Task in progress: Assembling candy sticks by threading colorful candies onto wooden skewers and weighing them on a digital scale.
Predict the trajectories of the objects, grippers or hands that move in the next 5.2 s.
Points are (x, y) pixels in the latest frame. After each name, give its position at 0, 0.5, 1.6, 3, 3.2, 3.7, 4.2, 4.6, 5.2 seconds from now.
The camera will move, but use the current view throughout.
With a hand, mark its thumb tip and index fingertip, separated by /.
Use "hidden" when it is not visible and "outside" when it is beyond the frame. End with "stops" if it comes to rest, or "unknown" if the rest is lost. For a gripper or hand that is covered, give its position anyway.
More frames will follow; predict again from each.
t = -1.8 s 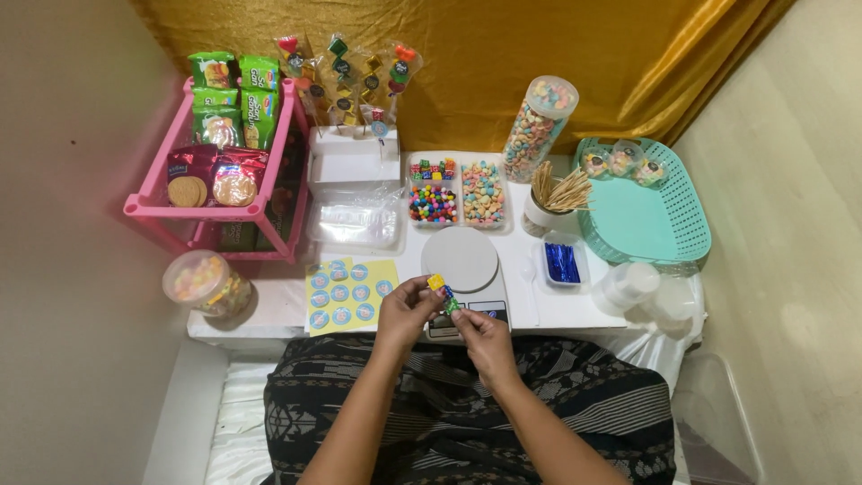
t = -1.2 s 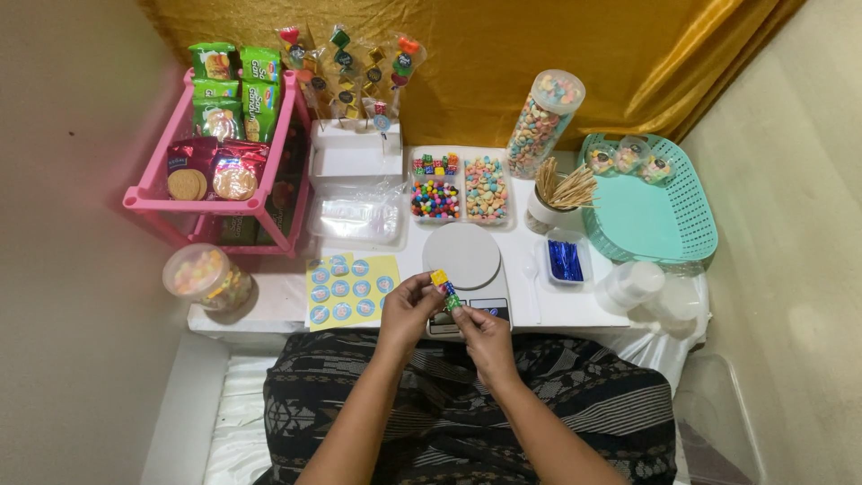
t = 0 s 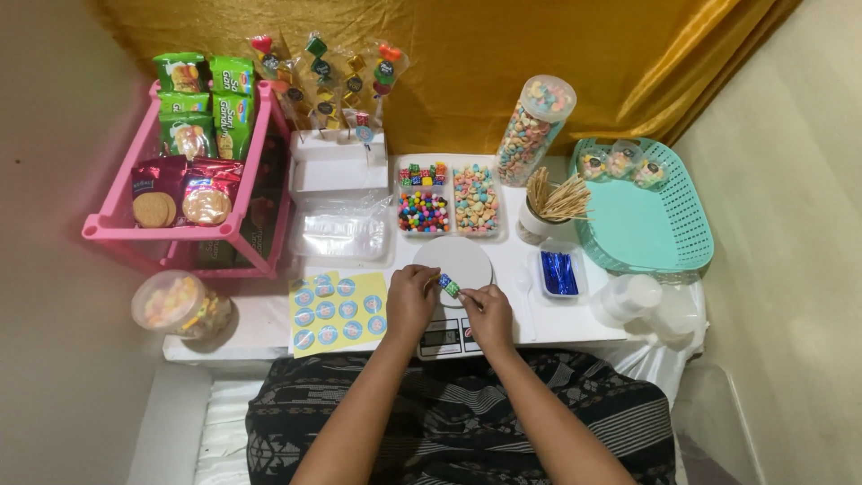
left hand: (433, 285)/(439, 274) (435, 283)/(438, 270) (433, 282)/(438, 277) (421, 289)/(415, 268) (422, 291)/(421, 273) (428, 292)/(432, 269) (432, 285)/(435, 266) (436, 281)/(442, 269) (438, 283)/(441, 272)
right hand: (461, 300)/(459, 294) (461, 296)/(463, 281) (456, 294)/(458, 279) (492, 297)/(499, 286) (494, 300)/(498, 290) (494, 311)/(494, 303) (485, 298)/(487, 281) (453, 291)/(454, 272) (455, 290)/(452, 274)

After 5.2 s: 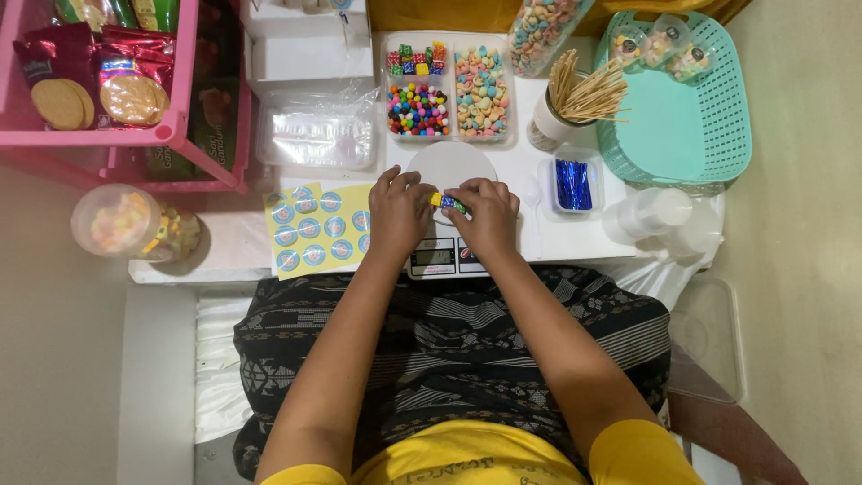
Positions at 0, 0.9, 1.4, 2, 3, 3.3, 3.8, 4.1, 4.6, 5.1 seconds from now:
small clear plastic bag: hidden hidden hidden hidden (421, 238) (446, 207) (448, 246) (447, 262) (441, 254) (396, 209)
left hand: (430, 206)/(433, 193) (430, 205)/(420, 164) (387, 231)/(379, 211) (334, 138)/(313, 110) (416, 245)/(420, 238) (378, 227)/(318, 199) (435, 257)/(426, 255) (435, 252)/(438, 240) (438, 253)/(439, 245) (375, 205)/(372, 198)
right hand: (449, 213)/(446, 194) (480, 199)/(500, 165) (542, 225)/(559, 201) (558, 209)/(583, 185) (436, 263)/(436, 230) (500, 215)/(496, 204) (463, 241)/(465, 222) (455, 241)/(454, 238) (456, 238)/(451, 235) (499, 221)/(496, 204)

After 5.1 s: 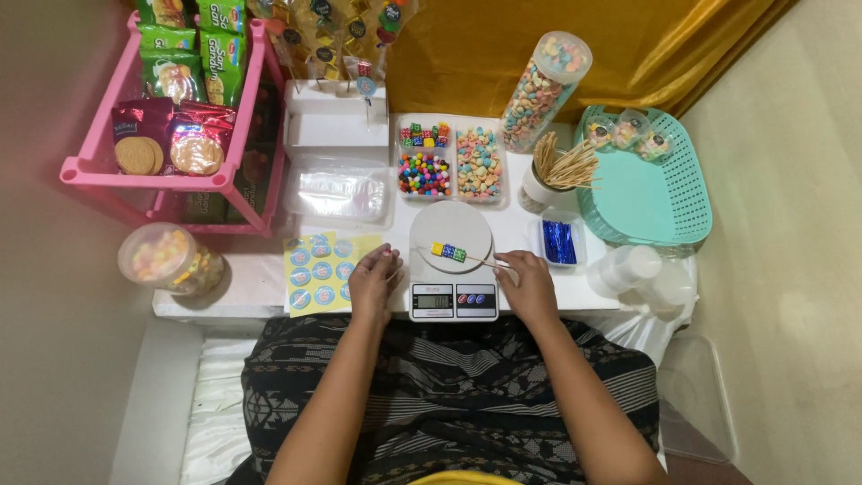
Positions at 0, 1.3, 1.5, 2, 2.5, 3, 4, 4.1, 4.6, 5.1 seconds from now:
small clear plastic bag: (408, 257) (413, 250) (414, 248) (415, 249) (420, 249) (418, 250) (431, 255) (431, 255) (437, 255) (442, 256)
yellow sheet of round blue stickers: (333, 272) (333, 272) (333, 272) (333, 272) (333, 272) (324, 275) (309, 273) stops
left hand: (390, 252)/(387, 247) (391, 251)/(382, 245) (390, 250)/(381, 245) (395, 249)/(385, 244) (410, 255)/(391, 246) (388, 247)/(380, 248) (378, 248)/(373, 242) (383, 248)/(376, 242) (398, 251)/(392, 244) (403, 255)/(398, 246)
right hand: (497, 271)/(495, 257) (502, 273)/(495, 265) (503, 274)/(496, 265) (502, 274)/(493, 266) (499, 273)/(491, 265) (497, 276)/(495, 265) (513, 269)/(511, 262) (512, 268)/(510, 262) (508, 270)/(507, 263) (515, 268)/(515, 263)

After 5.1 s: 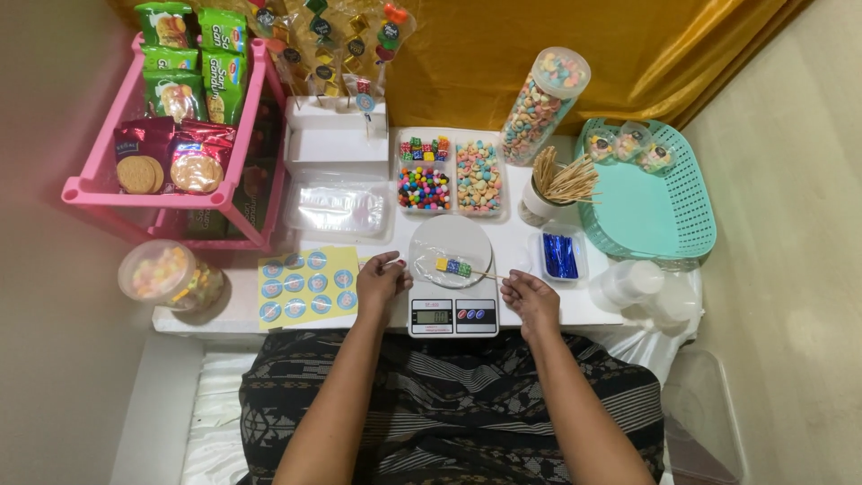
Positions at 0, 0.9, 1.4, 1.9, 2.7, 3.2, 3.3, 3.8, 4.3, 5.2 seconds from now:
wooden skewer with yellow, blue and green candies: (458, 268) (446, 267) (442, 266) (442, 267) (431, 263) (431, 265) (434, 264) (443, 273) (440, 265) (441, 264)
small clear plastic bag: (440, 267) (449, 267) (449, 266) (449, 268) (444, 270) (444, 272) (444, 271) (455, 283) (440, 267) (447, 274)
left hand: (401, 266)/(397, 256) (418, 273)/(411, 259) (419, 273)/(412, 260) (418, 275)/(414, 258) (414, 253)/(399, 243) (419, 254)/(408, 246) (423, 257)/(414, 248) (439, 267)/(438, 244) (468, 307)/(470, 281) (433, 277)/(434, 269)
right hand: (514, 278)/(515, 272) (500, 281)/(502, 275) (493, 281)/(500, 273) (492, 285)/(499, 273) (479, 289)/(485, 279) (477, 300)/(482, 293) (476, 305)/(481, 296) (469, 318)/(480, 305) (469, 327)/(474, 310) (473, 281)/(471, 272)

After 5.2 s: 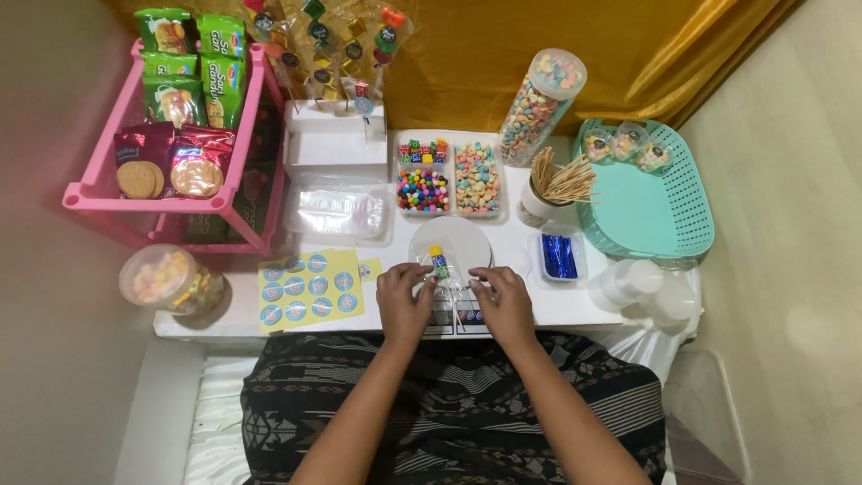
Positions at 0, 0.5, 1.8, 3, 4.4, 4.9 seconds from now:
wooden skewer with yellow, blue and green candies: (440, 267) (440, 268) (438, 265) (428, 271) (453, 316) (427, 290)
small clear plastic bag: (446, 276) (442, 275) (438, 272) (431, 279) (449, 328) (430, 300)
left hand: (433, 280)/(433, 272) (437, 286)/(435, 284) (443, 288)/(432, 281) (430, 289)/(394, 257) (451, 334)/(441, 299) (433, 307)/(435, 298)
right hand: (472, 283)/(470, 274) (455, 289)/(450, 285) (457, 282)/(437, 255) (454, 294)/(448, 280) (446, 315)/(458, 286) (446, 335)/(458, 283)

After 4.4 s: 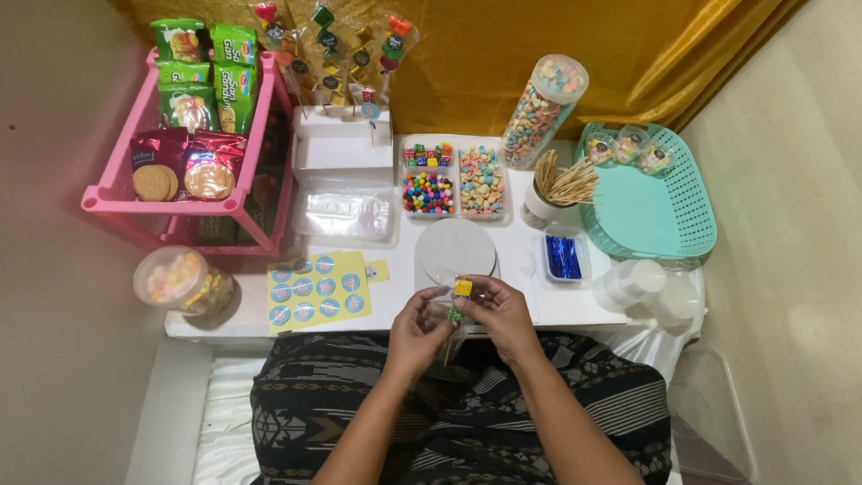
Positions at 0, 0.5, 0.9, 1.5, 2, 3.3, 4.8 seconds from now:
wooden skewer with yellow, blue and green candies: (458, 307) (432, 281) (432, 257) (449, 256) (455, 271) (463, 279) (466, 283)
small clear plastic bag: (454, 319) (435, 290) (437, 273) (450, 273) (458, 285) (463, 292) (463, 296)
left hand: (455, 325)/(446, 291) (438, 297)/(440, 289) (440, 278)/(438, 270) (452, 279)/(449, 270) (460, 289)/(460, 282) (463, 298)/(465, 289) (461, 302)/(464, 292)
right hand: (451, 306)/(463, 278) (451, 324)/(462, 274) (451, 333)/(448, 325) (455, 331)/(447, 345) (479, 293)/(477, 263) (480, 251)/(471, 237) (456, 300)/(463, 264)

